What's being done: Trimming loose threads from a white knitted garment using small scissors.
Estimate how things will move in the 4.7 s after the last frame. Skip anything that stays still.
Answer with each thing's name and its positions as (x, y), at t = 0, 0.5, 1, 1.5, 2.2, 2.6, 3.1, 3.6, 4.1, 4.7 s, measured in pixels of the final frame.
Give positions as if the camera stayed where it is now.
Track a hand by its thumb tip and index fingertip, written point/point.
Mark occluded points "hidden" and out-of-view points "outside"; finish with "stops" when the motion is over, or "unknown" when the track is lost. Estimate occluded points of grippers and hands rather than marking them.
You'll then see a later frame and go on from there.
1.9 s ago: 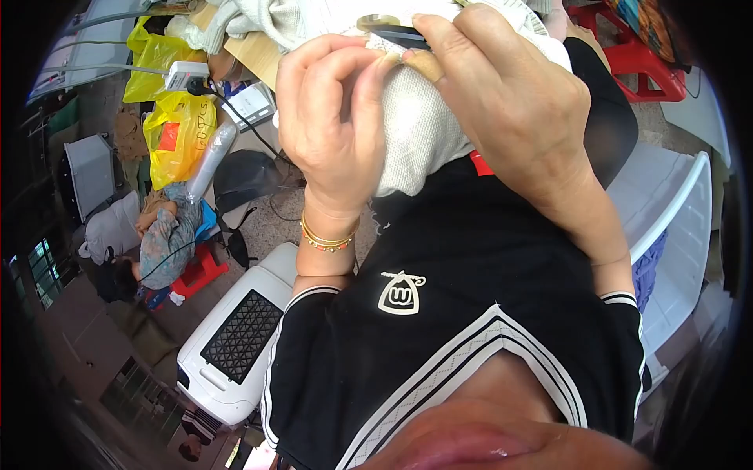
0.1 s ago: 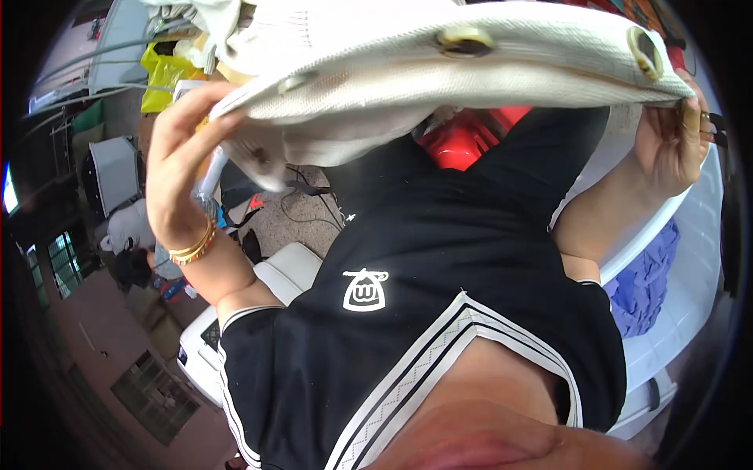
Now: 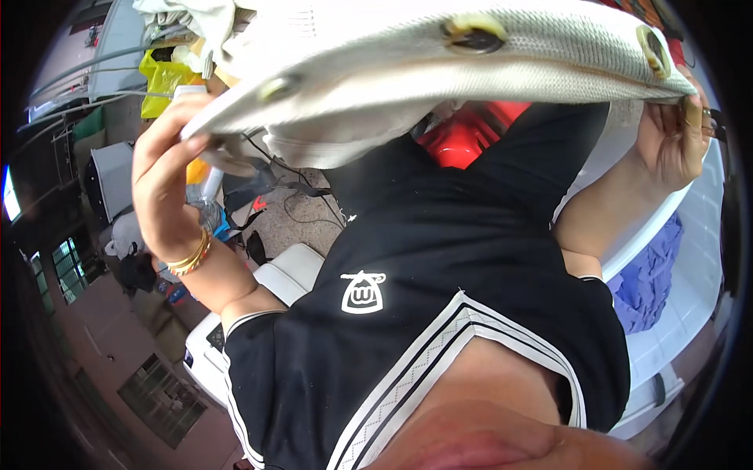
small thread scissors: hidden (516, 54) (476, 69) (403, 45) (384, 46) (377, 68) (317, 78) (281, 77) (296, 66) (299, 59)
white knitted buttoned cardigan: (424, 70) (375, 94) (389, 98) (374, 88) (327, 111) (324, 114) (318, 120) (305, 114) (310, 110) (315, 107)
left hand: (194, 143)/(214, 121) (240, 96)/(232, 85) (345, 77)/(338, 56) (326, 51)/(324, 48) (261, 104)/(248, 92) (297, 99)/(282, 75) (295, 89)/(287, 77) (291, 84)/(282, 75) (272, 65)/(268, 55) (276, 64)/(274, 54)
right hand: (692, 108)/(680, 69) (478, 46)/(480, 33) (452, 80)/(457, 23) (414, 66)/(402, 21) (391, 63)/(377, 25) (385, 86)/(353, 44) (326, 75)/(296, 54) (292, 75)/(265, 59) (310, 80)/(293, 46) (316, 70)/(301, 42)

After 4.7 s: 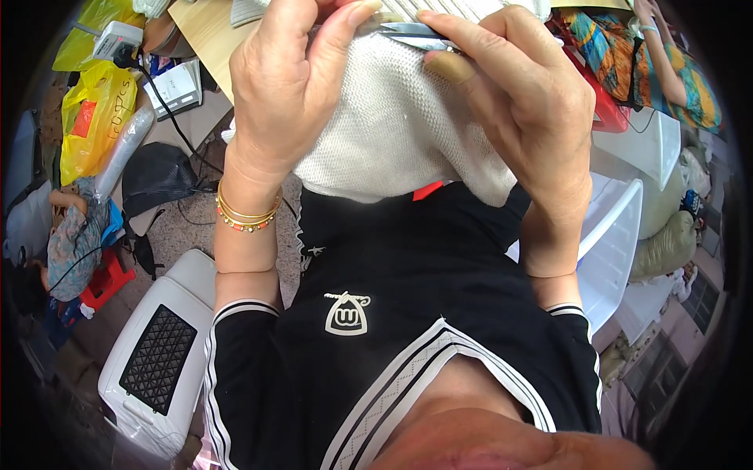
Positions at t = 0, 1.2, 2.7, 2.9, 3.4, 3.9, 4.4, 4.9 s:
small thread scissors: (418, 36) (491, 99) (504, 102) (507, 96) (510, 91) (510, 84) (514, 81) (515, 71)
white knitted buttoned cardigan: (394, 112) (379, 110) (446, 123) (450, 119) (447, 120) (455, 122) (451, 120) (463, 113)
left hand: (348, 16)/(348, 1) (253, 93)/(263, 73) (398, 53)/(412, 43) (393, 52)/(405, 38) (388, 51)/(405, 34) (395, 65)/(416, 29) (398, 38)/(419, 33) (431, 29)/(444, 15)
right hand: (437, 68)/(443, 18) (494, 101)/(477, 66) (497, 128)/(518, 75) (501, 124)/(521, 71) (504, 119)/(525, 69) (505, 114)/(526, 64) (507, 109)/(527, 59) (507, 99)/(524, 48)

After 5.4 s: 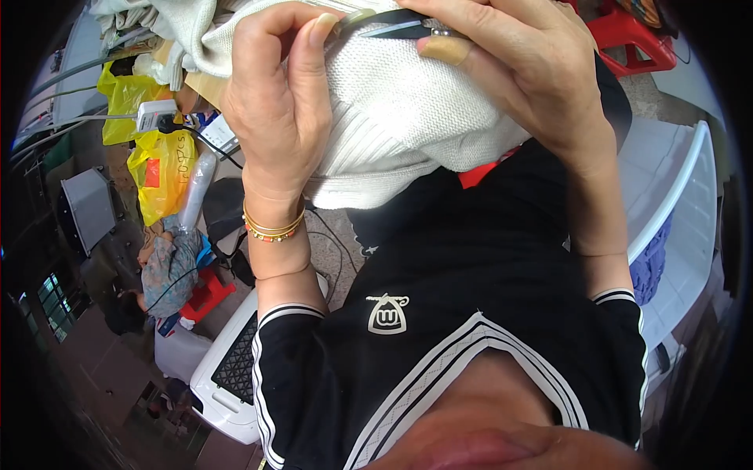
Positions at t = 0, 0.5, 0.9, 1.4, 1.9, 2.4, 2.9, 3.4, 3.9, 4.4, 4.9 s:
small thread scissors: (406, 25) (399, 15) (475, 1) (391, 75) (352, 90) (355, 74) (336, 72) (318, 89) (308, 87) (303, 102) (596, 52)
white knitted buttoned cardigan: (394, 106) (401, 103) (384, 105) (363, 121) (358, 131) (363, 134) (344, 142) (331, 136) (335, 133) (338, 144) (426, 83)
left hand: (305, 28)/(303, 15) (336, 12)/(334, 1) (198, 84)/(191, 65) (337, 117)/(298, 104) (347, 116)/(304, 100) (332, 112)/(307, 100) (297, 107)/(271, 106) (270, 95)/(257, 88) (271, 96)/(255, 85) (242, 93)/(236, 84) (308, 125)/(292, 87)
right hand: (436, 52)/outside (437, 33)/outside (490, 26)/outside (425, 96)/(365, 55) (388, 104)/(353, 76) (368, 111)/(334, 40) (365, 96)/(328, 23) (354, 102)/(315, 52) (339, 87)/(316, 51) (318, 99)/(282, 73) (559, 53)/(551, 18)

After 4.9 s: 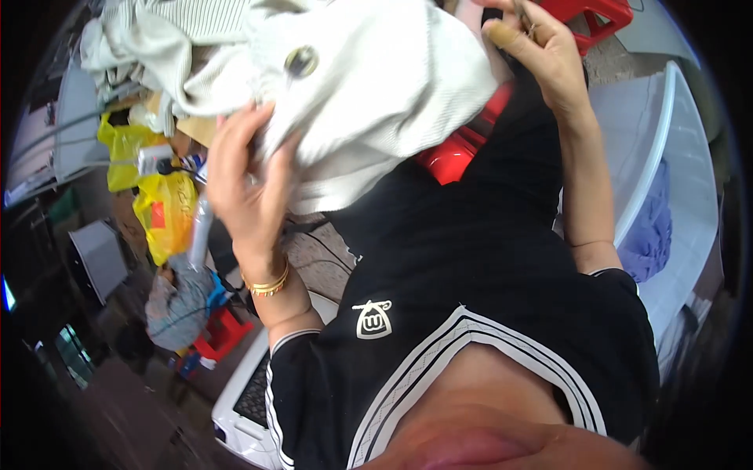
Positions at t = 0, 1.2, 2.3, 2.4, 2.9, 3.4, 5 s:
small thread scissors: (521, 16) (490, 4) (606, 59) (606, 60) (532, 83) (271, 224) (247, 203)
white knitted buttoned cardigan: (365, 88) (333, 125) (340, 108) (342, 104) (308, 184) (301, 230) (326, 135)
left hand: (275, 144)/(256, 112) (164, 230)/(141, 215) (179, 224)/(164, 238) (180, 226)/(165, 241) (234, 223)/(223, 256) (258, 213)/(244, 243) (237, 205)/(227, 178)
right hand: (485, 29)/outside (453, 29)/(454, 13) (576, 56)/(579, 49) (572, 55)/(576, 47) (425, 114)/(397, 76) (306, 232)/(257, 201) (260, 199)/(232, 193)

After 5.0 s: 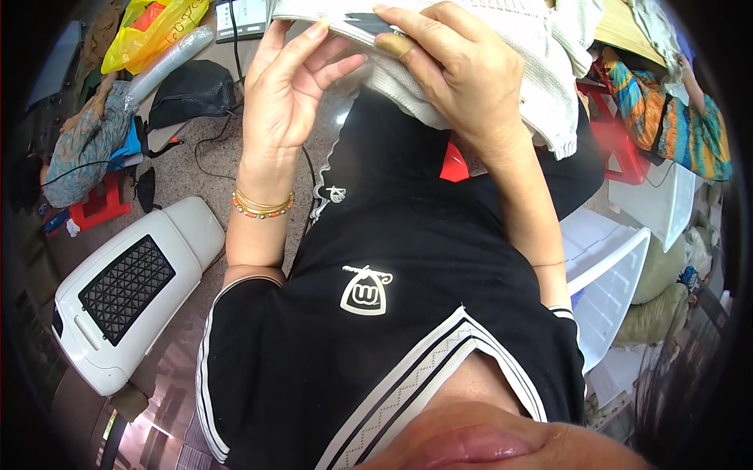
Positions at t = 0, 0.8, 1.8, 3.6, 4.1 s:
small thread scissors: (376, 26) (375, 24) (591, 115) (663, 266) (606, 215)
white knitted buttoned cardigan: (494, 59) (509, 66) (477, 53) (668, 142) hidden
left hand: (303, 32)/(314, 4) (303, 36)/(311, 7) (355, 54)/outside unknown
right hand: (382, 37)/(393, 2) (381, 25)/outside (556, 92)/(597, 79) (670, 250)/(674, 237) (603, 207)/(610, 202)

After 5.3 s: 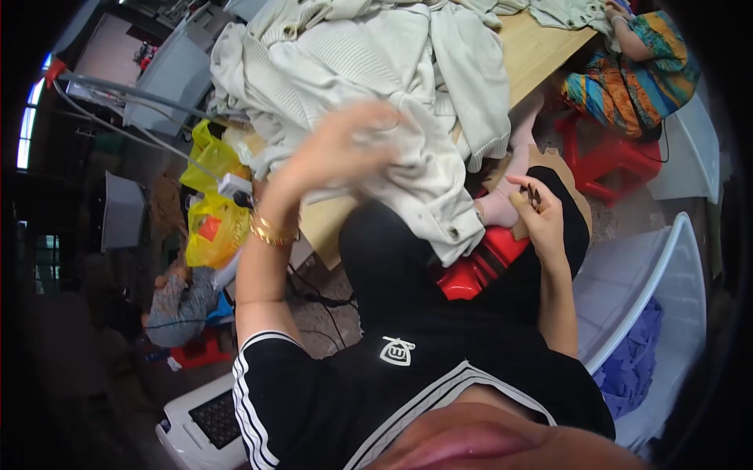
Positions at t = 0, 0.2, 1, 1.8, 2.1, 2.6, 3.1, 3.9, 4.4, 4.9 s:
small thread scissors: (532, 197) (543, 219) (517, 177) (416, 252) (411, 250) (378, 226) (406, 230) (385, 260) (390, 245) (394, 242)
white knitted buttoned cardigan: (371, 129) (370, 116) (343, 134) (371, 249) (367, 248) (351, 248) (369, 245) (354, 244) (353, 241) (363, 241)
left hand: (378, 140)/(391, 110) (303, 38)/(285, 23) (170, 97)/(198, 17) (366, 246)/(363, 226) (365, 247)/(359, 230) (354, 243)/(350, 232) (366, 248)/(362, 224) (364, 256)/(348, 244) (357, 251)/(341, 241) (362, 250)/(352, 240)
right hand: (512, 196)/(508, 180) (529, 217)/(527, 204) (491, 180)/(479, 176) (402, 246)/(389, 224) (406, 242)/(394, 222) (386, 241)/(366, 207) (405, 248)/(394, 210) (399, 269)/(384, 238) (403, 260)/(387, 225) (408, 255)/(392, 222)

